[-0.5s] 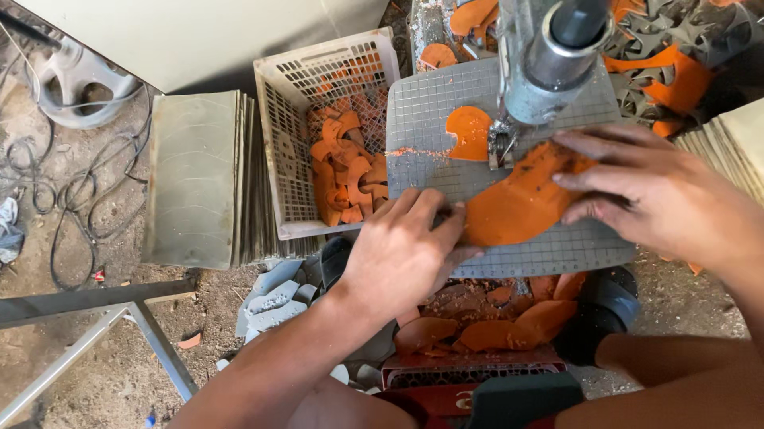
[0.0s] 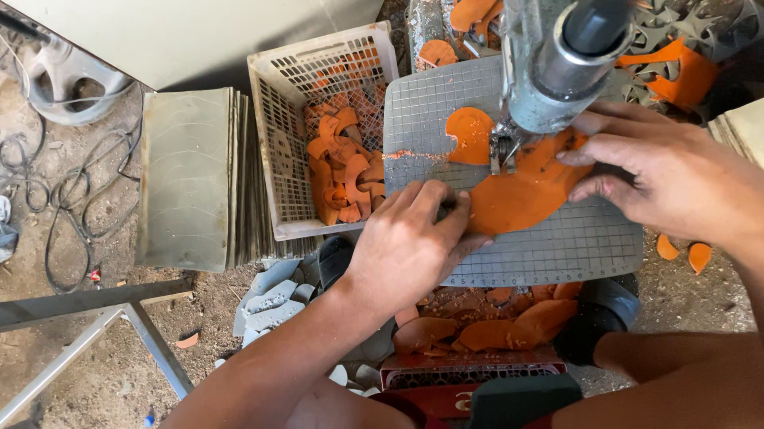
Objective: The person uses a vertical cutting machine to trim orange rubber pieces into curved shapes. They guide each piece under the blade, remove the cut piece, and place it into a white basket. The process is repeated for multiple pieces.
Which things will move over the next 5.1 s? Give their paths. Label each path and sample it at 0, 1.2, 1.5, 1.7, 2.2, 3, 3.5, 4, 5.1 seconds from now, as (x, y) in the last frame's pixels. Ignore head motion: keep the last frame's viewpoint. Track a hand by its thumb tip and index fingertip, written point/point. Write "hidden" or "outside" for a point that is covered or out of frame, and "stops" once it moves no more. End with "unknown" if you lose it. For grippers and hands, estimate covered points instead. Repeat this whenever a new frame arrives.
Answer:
large curved orange rubber piece: (528, 188) (529, 187) (526, 183) (524, 182) (523, 183) (521, 180) (510, 175) (509, 184) (515, 182)
small notched orange rubber offcut: (470, 133) (470, 133) (470, 133) (470, 133) (475, 123) (485, 103) (496, 89) (488, 92) hidden
left hand: (484, 245)/(461, 207) (478, 239)/(459, 195) (468, 229)/(454, 186) (463, 220)/(453, 174) (455, 208)/(456, 157) (447, 166)/(465, 135) (444, 130)/(469, 111) (501, 244)/(462, 174) (493, 195)/(465, 126)
right hand: (591, 193)/(575, 165) (594, 190)/(583, 168) (596, 197)/(579, 170) (592, 203)/(577, 174) (586, 213)/(574, 179) (550, 226)/(573, 206) (519, 229)/(562, 215) (597, 236)/(568, 213) (552, 242)/(535, 211)

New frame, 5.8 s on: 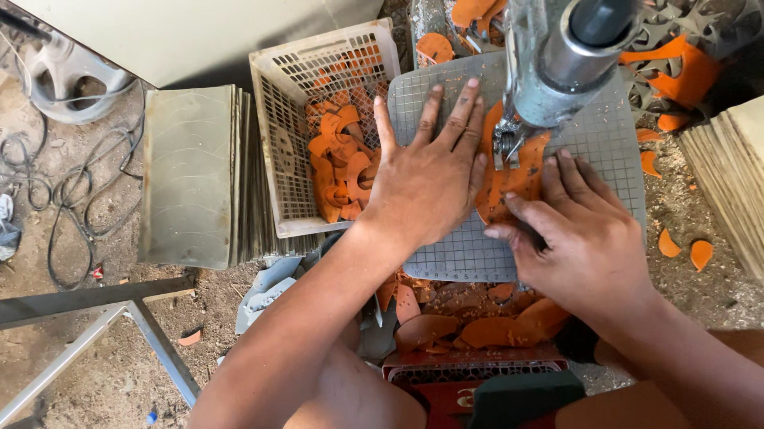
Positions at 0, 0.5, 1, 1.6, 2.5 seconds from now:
large curved orange rubber piece: (510, 176) (503, 179) (504, 173) (504, 167) (529, 154)
left hand: (478, 158)/(471, 100) (521, 246)/(462, 176) (518, 227)/(463, 182) (509, 211)/(467, 169) (485, 195)/(473, 136)
right hand: (493, 227)/(515, 197) (551, 209)/(534, 150) (555, 196)/(533, 152) (542, 194)/(537, 154) (530, 185)/(536, 151)

